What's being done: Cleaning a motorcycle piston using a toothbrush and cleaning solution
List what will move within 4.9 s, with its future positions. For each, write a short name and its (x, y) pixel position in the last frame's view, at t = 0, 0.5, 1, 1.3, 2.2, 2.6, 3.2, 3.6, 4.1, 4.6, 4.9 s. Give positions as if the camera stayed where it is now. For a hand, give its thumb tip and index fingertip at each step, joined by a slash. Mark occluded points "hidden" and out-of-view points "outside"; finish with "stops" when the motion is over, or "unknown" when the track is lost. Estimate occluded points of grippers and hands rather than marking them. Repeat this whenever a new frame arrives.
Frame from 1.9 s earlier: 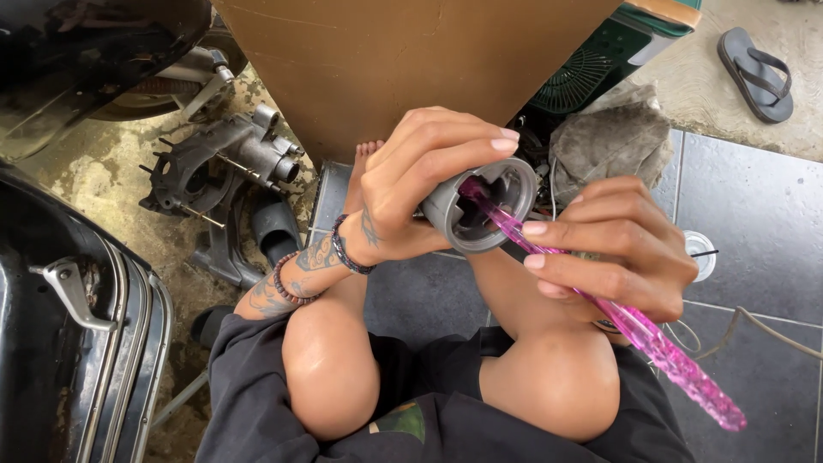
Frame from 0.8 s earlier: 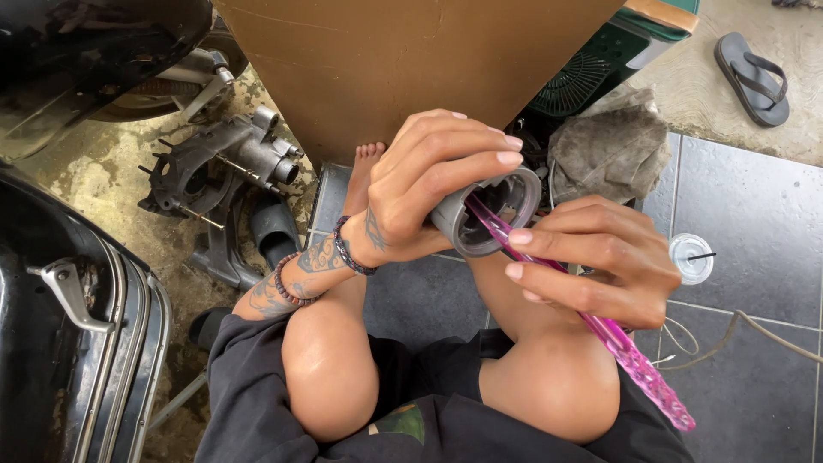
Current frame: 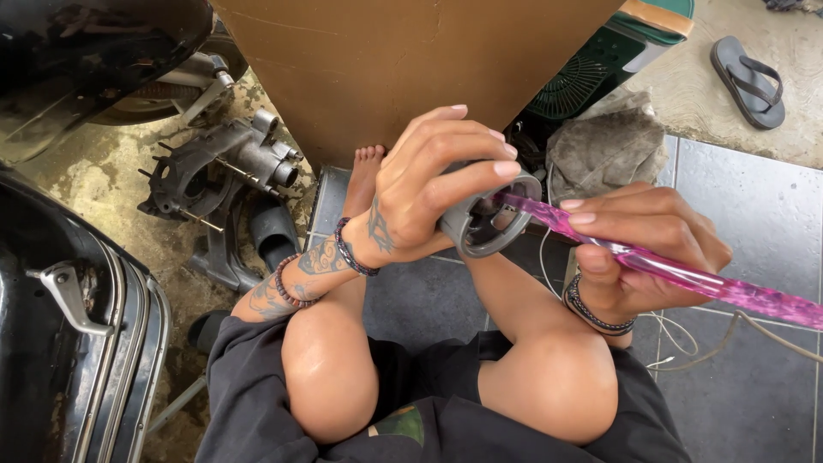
gray metal piston: (486, 210) (490, 210) (486, 200) (475, 181) (469, 181) (490, 214) (489, 209) (488, 244) (475, 249) (478, 258) (478, 249)
pink toothbrush: (649, 261) (655, 256) (648, 283) (653, 292) (640, 246) (650, 216) (655, 232) (657, 265) (644, 285) (640, 301) (636, 301)
left hand: (512, 207)/(507, 169) (513, 194)/(531, 173) (508, 192)/(518, 159) (505, 181)/(500, 135) (514, 229)/(490, 124) (510, 266)/(523, 174) (511, 259)/(521, 164) (492, 299)/(531, 219) (466, 300)/(517, 239) (469, 310)/(515, 255) (473, 303)/(518, 249)
right hand: (572, 239)/(590, 221) (623, 251)/(625, 223) (581, 271)/(590, 238) (655, 313)/(666, 287) (594, 251)/(655, 221) (609, 228)/(623, 197) (618, 239)/(635, 205) (616, 265)/(656, 246) (585, 289)/(592, 268) (591, 305)/(613, 282) (597, 305)/(614, 284)

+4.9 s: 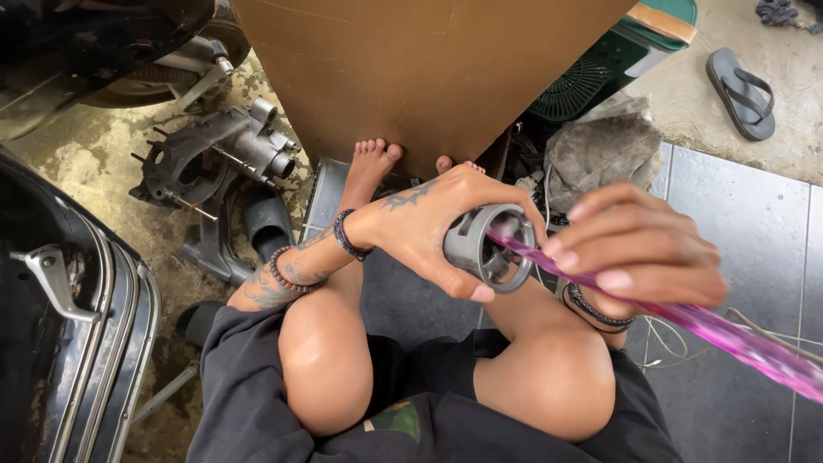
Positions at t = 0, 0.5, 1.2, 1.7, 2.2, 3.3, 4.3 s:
gray metal piston: (491, 246) (501, 225) (505, 220) (504, 220) (502, 209) (501, 220) (501, 224)
pink toothbrush: (649, 304) (684, 266) (675, 244) (678, 251) (674, 246) (668, 248) (660, 277)
left hand: (485, 299)/(532, 248) (509, 278)/(541, 199) (514, 263)/(542, 183) (518, 248)/(543, 173) (521, 232)/(537, 154) (536, 241)/(542, 175) (537, 243)/(539, 179)
right hand: (608, 306)/(628, 285) (686, 293)/(720, 260) (620, 238)/(681, 217) (657, 265)/(713, 233) (673, 268)/(725, 236) (716, 261)/(722, 227) (578, 292)/(624, 247)

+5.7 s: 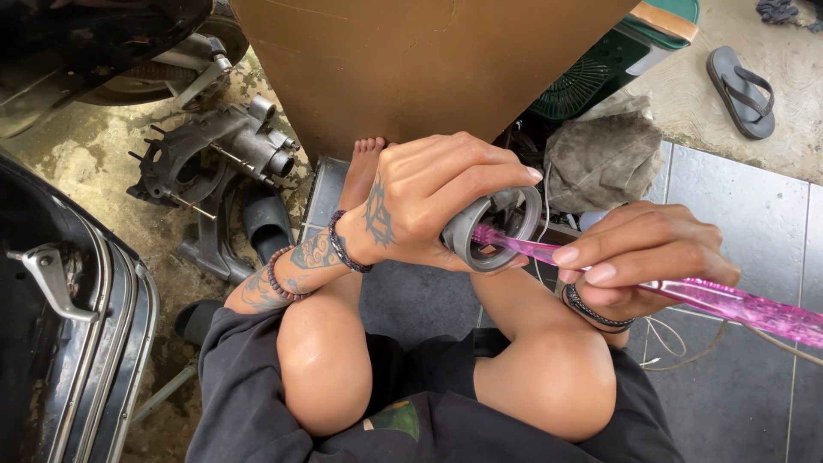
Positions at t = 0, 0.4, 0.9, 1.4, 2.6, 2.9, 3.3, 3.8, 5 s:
pink toothbrush: (649, 283) (645, 302) (647, 298) (658, 301) (661, 296) (659, 294) (660, 264) (665, 283) (660, 282)
right hand: (588, 302)/(605, 276) (563, 299)/(591, 277) (593, 312)/(597, 272) (646, 332)/(638, 289) (684, 331)/(667, 293) (696, 328)/(677, 292) (677, 286)/(654, 256) (735, 314)/(699, 279) (674, 312)/(658, 273)

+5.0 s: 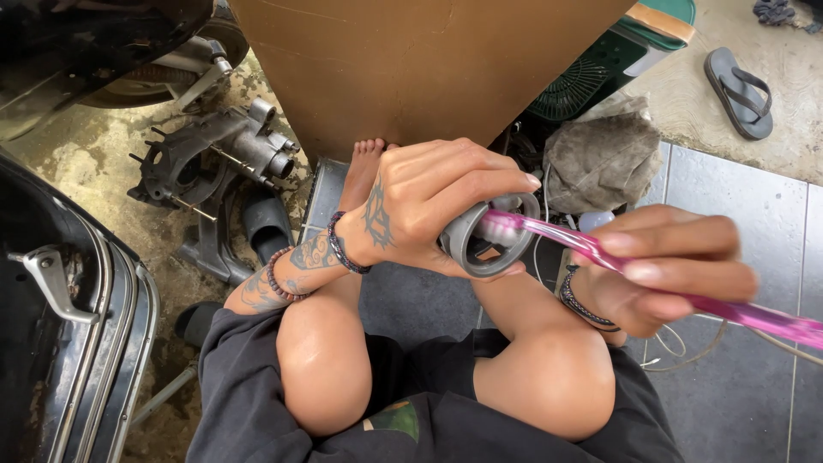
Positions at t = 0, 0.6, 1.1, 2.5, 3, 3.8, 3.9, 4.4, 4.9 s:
pink toothbrush: (656, 282) (652, 280) (660, 273) (659, 288) (668, 302) (668, 299) (670, 298) (660, 307) (658, 293)
left hand: (530, 251)/(528, 181) (530, 249)/(528, 180) (531, 250)/(528, 181) (529, 252)/(533, 187) stops
right hand: (670, 312)/(655, 272) (645, 304)/(626, 267) (698, 309)/(689, 267) (661, 326)/(631, 275) (704, 348)/(660, 303) (702, 340)/(630, 297) (699, 337)/(628, 297) (675, 345)/(624, 302) (622, 321)/(591, 280)

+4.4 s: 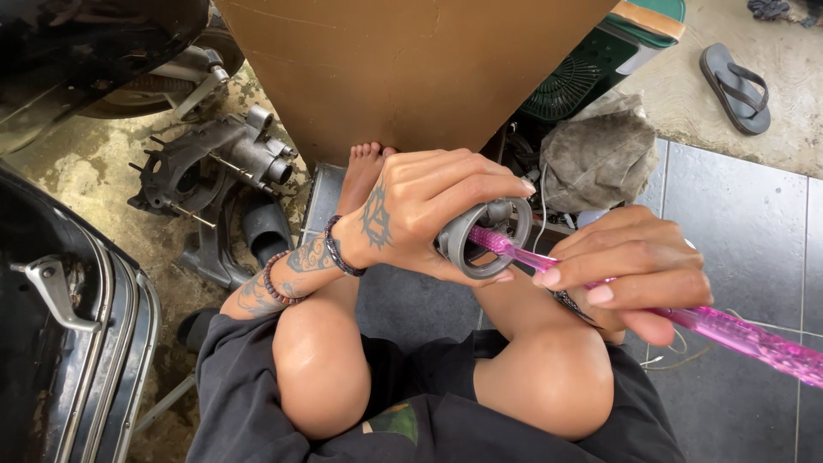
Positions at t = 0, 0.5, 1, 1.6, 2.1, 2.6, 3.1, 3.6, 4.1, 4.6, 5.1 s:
pink toothbrush: (649, 302) (646, 289) (653, 306) (630, 276) (659, 313) (643, 277) (638, 285) (652, 290) stops
right hand: (664, 340)/(614, 298) (611, 317)/(581, 277) (622, 312)/(610, 279) (564, 266)/(599, 236) (644, 336)/(691, 320) (594, 287)/(628, 260) (586, 289)/(610, 259) (645, 320)/(676, 287) (669, 326)/(696, 288) (649, 306)/(679, 275) (606, 299)/(637, 260)

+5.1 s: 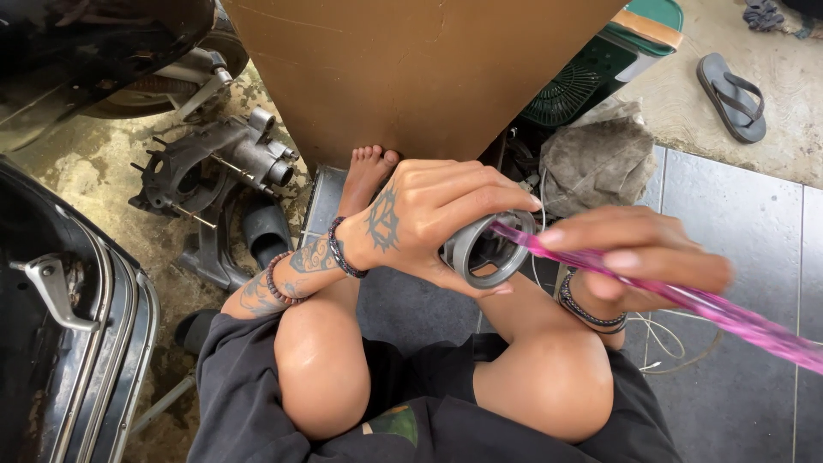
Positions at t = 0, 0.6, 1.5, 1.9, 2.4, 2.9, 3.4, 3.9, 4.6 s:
gray metal piston: (489, 247) (481, 272) (476, 207) (471, 199) (472, 174) (441, 149) (427, 146) (427, 148) (428, 167)
pink toothbrush: (656, 288) (647, 328) (694, 247) (674, 177) (694, 149) (594, 143) (568, 187) (494, 208) (502, 232)
left hand: (515, 274)/(530, 202) (482, 329)/(522, 260) (481, 262)/(516, 194) (458, 227)/(497, 151) (446, 184)/(487, 124) (393, 139)/(429, 87) (362, 121)/(423, 88) (362, 127)/(417, 94) (368, 139)/(427, 116)
right hand: (608, 298)/(638, 260) (587, 334)/(598, 301) (746, 308)/(758, 249) (664, 248)/(716, 218) (657, 201)/(667, 182) (599, 178)/(601, 120) (571, 187)/(564, 136) (500, 215)/(486, 197) (499, 236)/(499, 218)

